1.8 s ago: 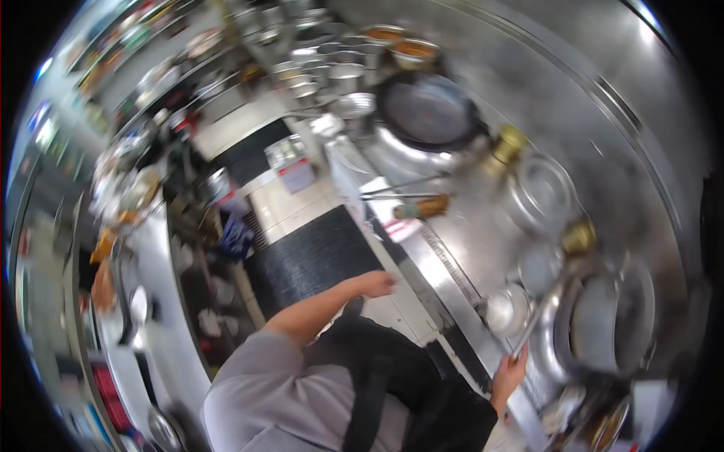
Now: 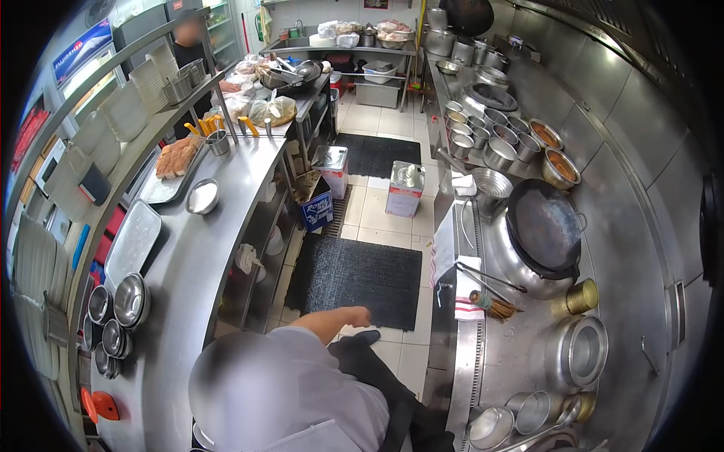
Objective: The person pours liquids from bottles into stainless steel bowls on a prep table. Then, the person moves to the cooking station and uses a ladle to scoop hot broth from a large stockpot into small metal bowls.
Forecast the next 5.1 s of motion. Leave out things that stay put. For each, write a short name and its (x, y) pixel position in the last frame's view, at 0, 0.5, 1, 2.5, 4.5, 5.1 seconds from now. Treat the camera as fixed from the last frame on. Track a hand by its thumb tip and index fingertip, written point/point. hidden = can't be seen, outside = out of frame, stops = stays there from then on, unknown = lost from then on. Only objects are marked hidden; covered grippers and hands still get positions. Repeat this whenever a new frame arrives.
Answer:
long steel ladle with wooden handle: hidden hidden (569, 420) outside hidden hidden

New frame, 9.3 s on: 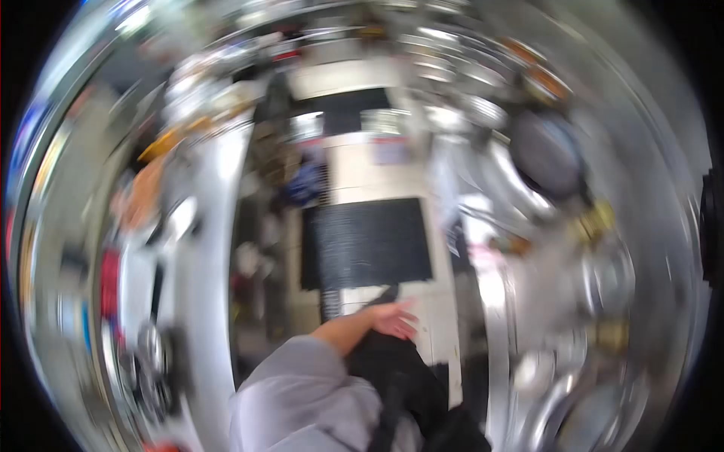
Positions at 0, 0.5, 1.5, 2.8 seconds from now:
long steel ladle with wooden handle: hidden outside outside (534, 447)
left hand: (411, 298)/(417, 319) (372, 267)/(372, 279) (382, 241)/(379, 254) (383, 234)/(378, 243)

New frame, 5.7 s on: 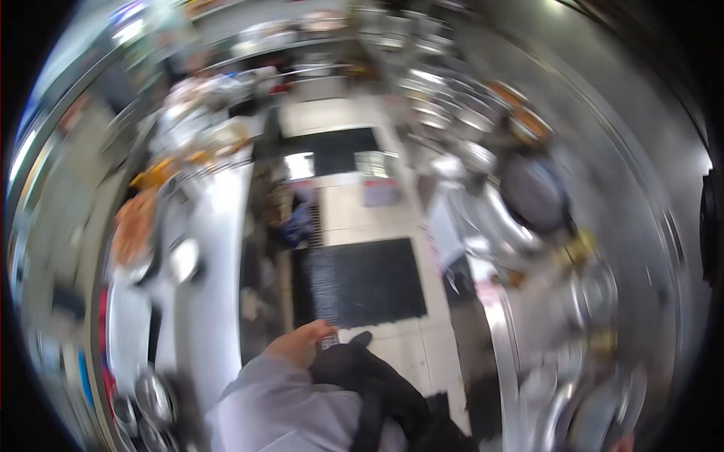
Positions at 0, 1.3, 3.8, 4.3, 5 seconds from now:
long steel ladle with wooden handle: hidden (574, 449) hidden (630, 439) (575, 450)
left hand: (341, 328)/(335, 334) (361, 304)/(356, 306) (359, 323)/(352, 324) (357, 312)/(352, 317) (358, 304)/(353, 307)
right hand: (622, 440)/(625, 437) outside (627, 443)/(629, 442) unknown

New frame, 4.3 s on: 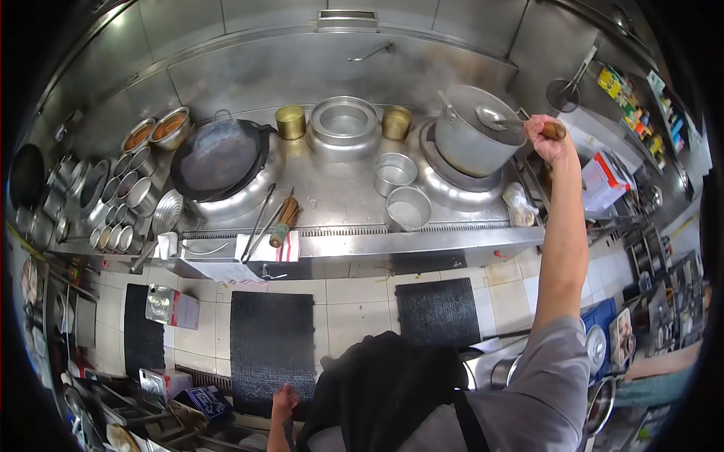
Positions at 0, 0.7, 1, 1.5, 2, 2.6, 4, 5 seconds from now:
long steel ladle with wooden handle: (517, 124) (492, 203) (456, 240) (441, 242) (500, 158) (502, 129) (454, 237) (344, 239)
left hand: (286, 383)/(292, 388) (278, 382)/(282, 386) (272, 383)/(276, 386) (282, 374)/(285, 379) (289, 358)/(293, 362) (300, 372)/(302, 377) (277, 380)/(278, 383) (273, 384)/(277, 386)
right hand: (540, 115)/(541, 118) (511, 208)/(511, 214) (467, 252)/(468, 257) (447, 285)/(455, 264) (494, 196)/(505, 180) (519, 121)/(522, 124) (464, 254)/(462, 255) (364, 265)/(358, 248)

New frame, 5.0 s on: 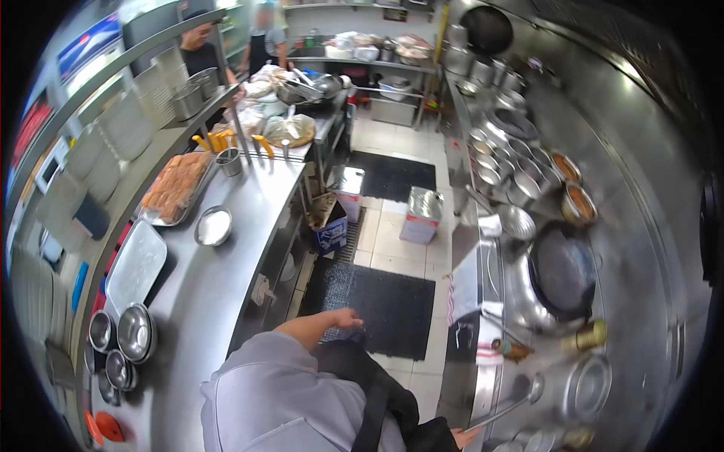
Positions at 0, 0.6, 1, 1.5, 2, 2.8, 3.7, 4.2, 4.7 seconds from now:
long steel ladle with wooden handle: (499, 415) hidden hidden hidden hidden hidden hidden hidden (527, 356)

